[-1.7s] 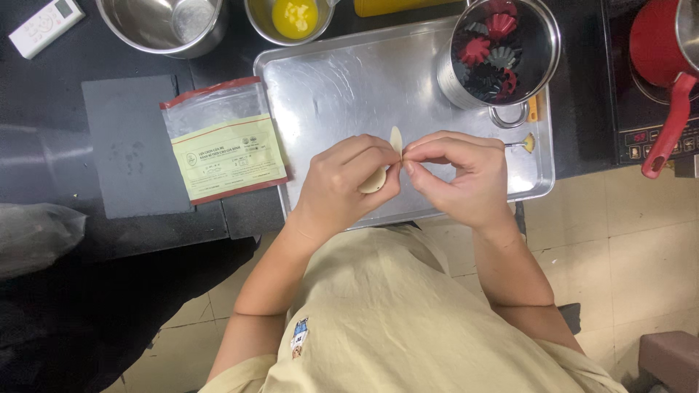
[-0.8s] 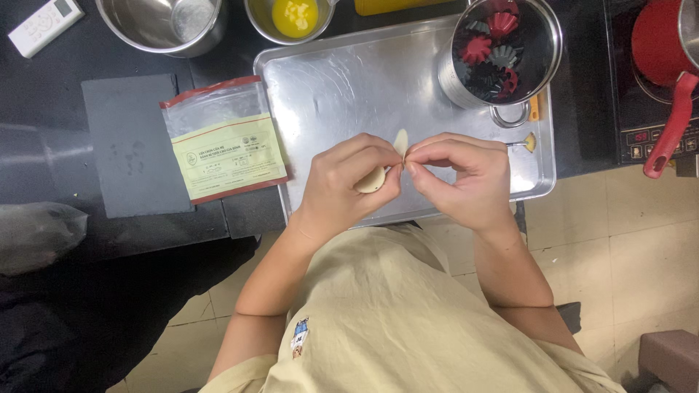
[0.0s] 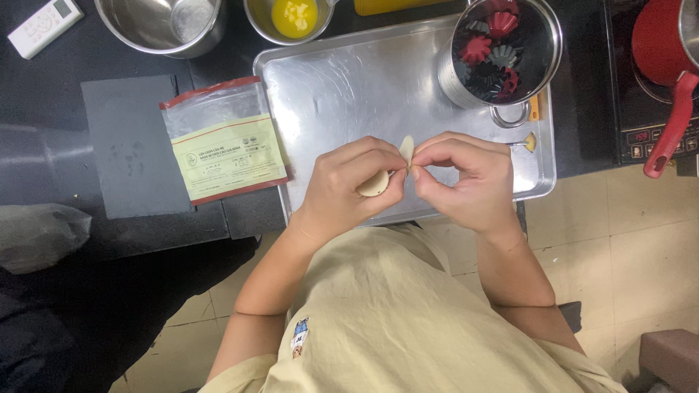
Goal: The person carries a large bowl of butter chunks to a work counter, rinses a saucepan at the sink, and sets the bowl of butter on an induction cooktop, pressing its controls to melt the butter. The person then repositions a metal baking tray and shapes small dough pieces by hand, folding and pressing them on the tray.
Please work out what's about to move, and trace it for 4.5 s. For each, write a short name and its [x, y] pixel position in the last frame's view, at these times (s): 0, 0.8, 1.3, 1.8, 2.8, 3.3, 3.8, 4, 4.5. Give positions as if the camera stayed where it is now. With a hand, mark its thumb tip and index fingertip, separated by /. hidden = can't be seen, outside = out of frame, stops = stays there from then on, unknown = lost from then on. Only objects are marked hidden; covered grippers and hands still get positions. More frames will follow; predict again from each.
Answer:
thin round dough wrapper: [406, 150] [414, 142] [412, 132] [415, 156] [430, 154] [422, 126] [407, 122] [393, 118] [348, 109]
thin round dough wrapper: [408, 150] [415, 142] [413, 133] [417, 156] [432, 154] [424, 126] [412, 128] [436, 117] [440, 108]
stack of round dough wrappers: [374, 183] [377, 174] [380, 172] [375, 186] [377, 190] [380, 168] [364, 150] [347, 138] [309, 116]
left hand: [403, 174]/[400, 167] [405, 165]/[399, 156] [409, 160]/[400, 150] [411, 177]/[409, 171] [417, 181]/[416, 171] [409, 148]/[403, 145] [403, 137]/[404, 128] [374, 118]/[383, 120] [326, 105]/[314, 97]
right hand: [416, 167]/[418, 159] [421, 161]/[425, 155] [416, 157]/[419, 149] [432, 176]/[436, 169] [445, 180]/[451, 169] [432, 144]/[438, 139] [427, 137]/[429, 135] [469, 119]/[461, 120] [447, 118]/[446, 106]

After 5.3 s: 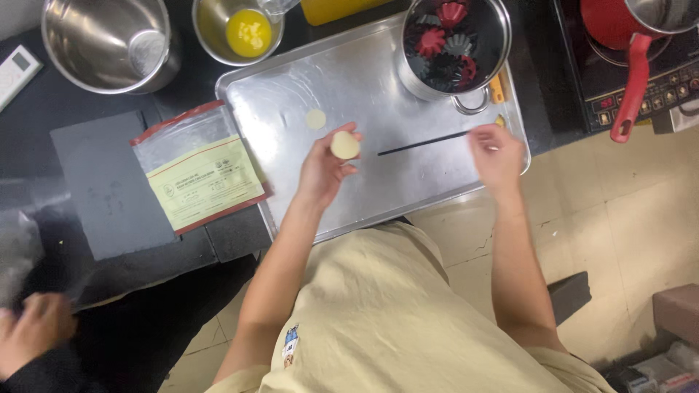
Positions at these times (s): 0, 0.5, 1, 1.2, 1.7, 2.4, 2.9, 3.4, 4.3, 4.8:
thin round dough wrapper: [431, 124] [464, 146] hidden hidden hidden hidden hidden hidden hidden hidden
stack of round dough wrappers: [345, 145] [358, 143] [360, 162] [361, 170] [357, 176] [349, 163] [352, 151] [351, 149] [352, 168] [357, 152]
left hand: [329, 136]/[352, 126] [354, 159]/[357, 154] [364, 185]/[355, 169] [368, 201]/[355, 175] [363, 199]/[358, 184] [355, 187]/[350, 170] [359, 183]/[350, 163] [358, 172]/[350, 164] [301, 138]/[309, 151] [321, 152]/[323, 151]
right hand: [469, 140]/[473, 134] [362, 163]/[366, 146] [372, 179]/[375, 158] [371, 187]/[373, 170] [372, 187]/[373, 178] [371, 184]/[369, 167] [372, 170]/[370, 156] [370, 175]/[365, 153] [370, 165]/[365, 148] [375, 149]/[372, 124]

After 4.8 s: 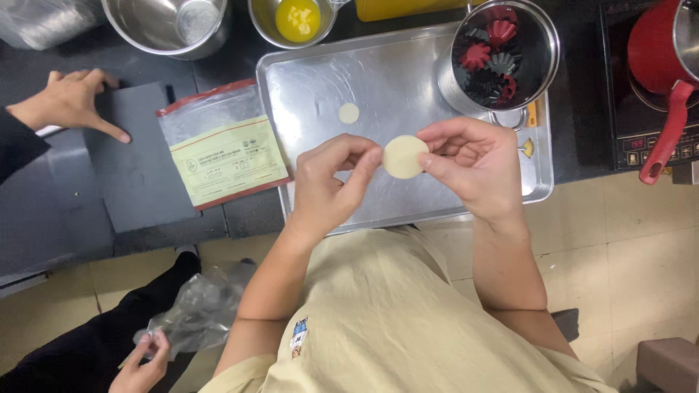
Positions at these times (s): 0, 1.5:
stack of round dough wrappers: [405, 157] [444, 131]
left hand: [369, 152]/[371, 151] [426, 169]/[431, 149]
right hand: [424, 157]/[424, 132] [440, 162]/[454, 149]

